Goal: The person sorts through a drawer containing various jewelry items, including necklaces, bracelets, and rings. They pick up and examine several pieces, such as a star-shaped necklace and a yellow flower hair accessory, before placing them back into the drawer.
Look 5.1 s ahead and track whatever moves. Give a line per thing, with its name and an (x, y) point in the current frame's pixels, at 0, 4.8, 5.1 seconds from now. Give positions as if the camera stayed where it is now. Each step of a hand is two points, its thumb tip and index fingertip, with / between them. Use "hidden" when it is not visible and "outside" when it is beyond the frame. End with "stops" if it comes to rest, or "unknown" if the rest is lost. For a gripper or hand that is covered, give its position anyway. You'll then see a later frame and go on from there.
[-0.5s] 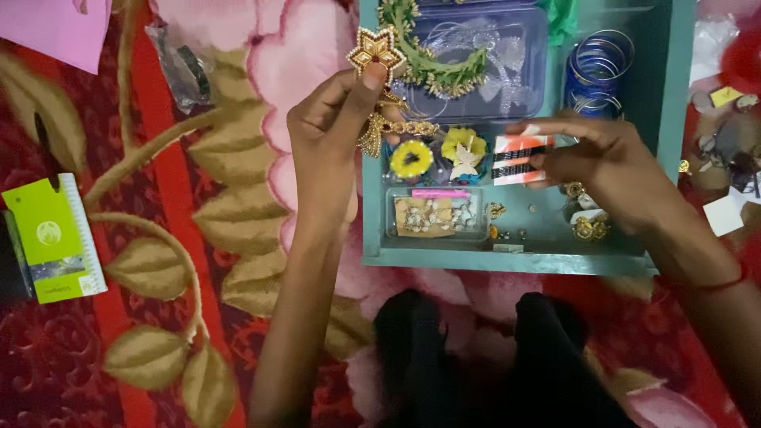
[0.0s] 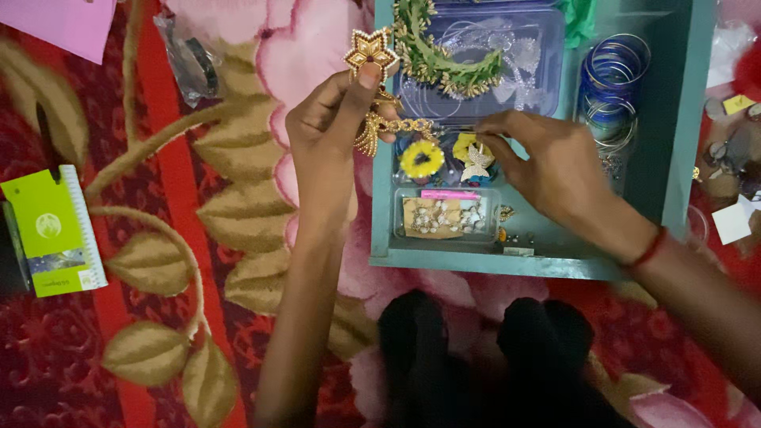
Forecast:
gold star-shaped necklace: (373, 81) hidden outside
left hand: (367, 73)/(387, 78) (650, 2)/outside (578, 166)/(582, 164)
right hand: (488, 141)/(489, 126) (660, 10)/(655, 1) (637, 190)/(624, 173)

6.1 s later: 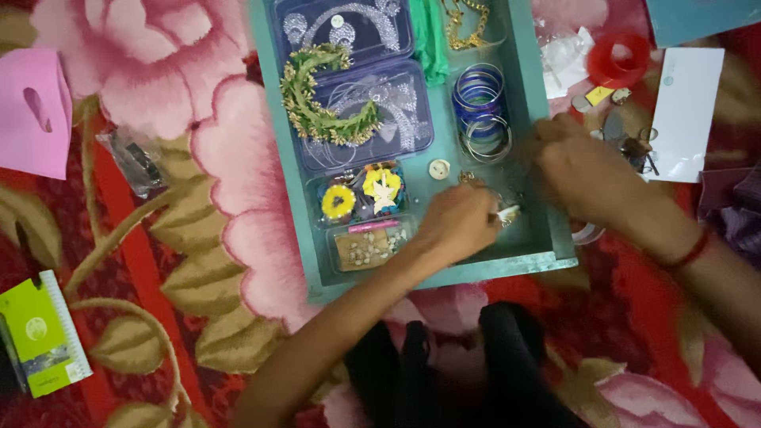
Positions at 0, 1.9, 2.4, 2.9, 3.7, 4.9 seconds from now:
gold earrings on white card: (507, 215) (460, 3) (449, 26) (468, 21) stops
left hand: (495, 224)/(488, 220) (459, 13)/(458, 1) (456, 42)/(459, 36) (469, 66)/(468, 56) (454, 199)/(455, 200) (463, 162)/(474, 158)

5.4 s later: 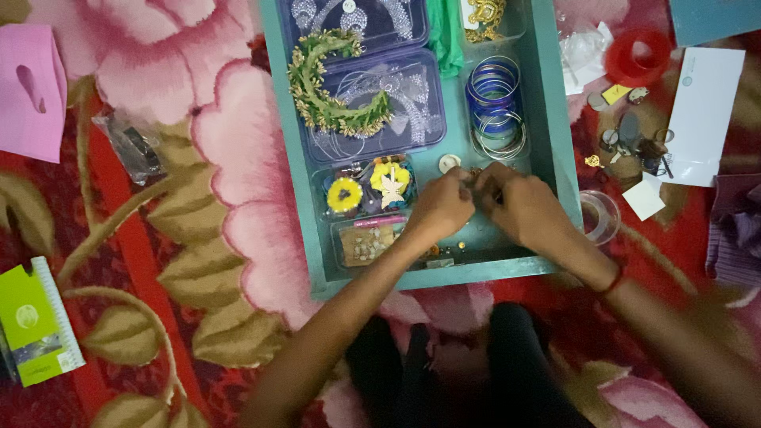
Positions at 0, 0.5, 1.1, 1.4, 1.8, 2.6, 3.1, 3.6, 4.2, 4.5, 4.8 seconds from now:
round gold earring: hidden hidden hidden hidden (467, 201) (461, 194) (473, 195) (469, 188) (476, 187) (465, 187) (470, 182)
left hand: (465, 192)/(467, 178) (470, 190)/(468, 175) (444, 228)/(448, 226) (447, 215)/(462, 206) (456, 205)/(472, 180) (455, 193)/(467, 183) (467, 195)/(472, 184) (466, 190)/(470, 185) (472, 174)/(480, 175) (483, 197)/(485, 184) (473, 164)/(480, 172)
right hand: (485, 196)/(483, 182) (491, 198)/(484, 190) (492, 196)/(471, 171) (484, 197)/(485, 184) (490, 194)/(488, 179) (492, 201)/(477, 181) (504, 195)/(488, 175) (503, 204)/(489, 189) (498, 189)/(491, 177) (507, 186)/(496, 173) (498, 183)/(489, 170)

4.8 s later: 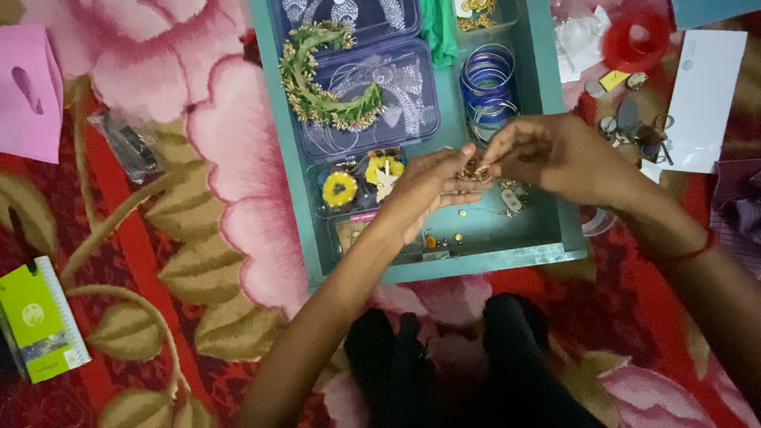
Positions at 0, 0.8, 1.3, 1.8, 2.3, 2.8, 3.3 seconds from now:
round gold earring: (468, 171) (449, 163) (461, 173) (480, 176) hidden hidden hidden
round gold earring: (480, 172) (457, 168) (470, 176) (487, 186) hidden hidden hidden
round gold earring: (508, 185) (500, 184) (496, 183) (502, 189) (475, 187) (467, 181) (431, 178)
left hand: (471, 153)/(478, 162) (445, 145)/(460, 150) (461, 167)/(469, 159) (470, 161)/(492, 167) (467, 176)/(474, 166) (456, 169)/(463, 162) (416, 168)/(424, 160)
right hand: (496, 172)/(487, 158) (506, 190)/(508, 183) (508, 188)/(500, 180) (518, 187)/(507, 181) (514, 189)/(507, 178) (518, 194)/(511, 194) (461, 193)/(457, 197)

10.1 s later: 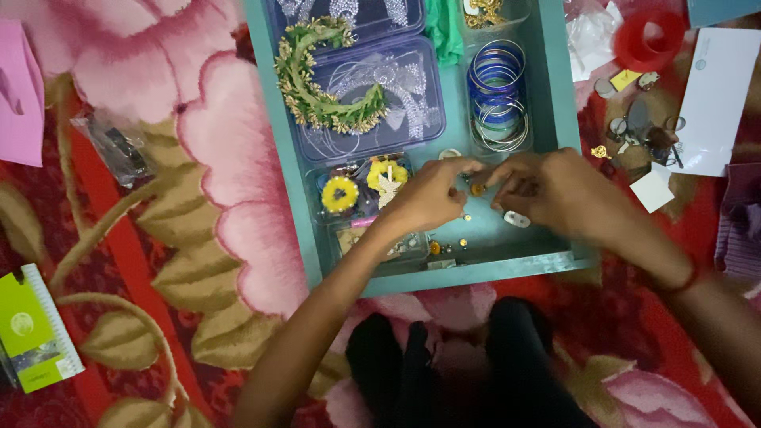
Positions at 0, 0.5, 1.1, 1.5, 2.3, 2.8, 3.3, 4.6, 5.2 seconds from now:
gold earrings on green-and-white tag: (517, 219) (517, 219) (513, 208) (509, 197) (518, 171) (531, 152) hidden (481, 2) (481, 2)
left hand: (466, 197)/(487, 168) (504, 187)/(524, 189) (479, 153)/(500, 165) (475, 165)/(489, 162) (529, 188)/(509, 184) (491, 171)/(494, 161) (460, 114)/(474, 102) (463, 3)/outside unknown
right hand: (500, 204)/(490, 181) (580, 171)/(564, 159) (515, 214)/(517, 211) (526, 193)/(503, 174) (532, 154)/(541, 135) (557, 145)/(559, 125) outside outside outside

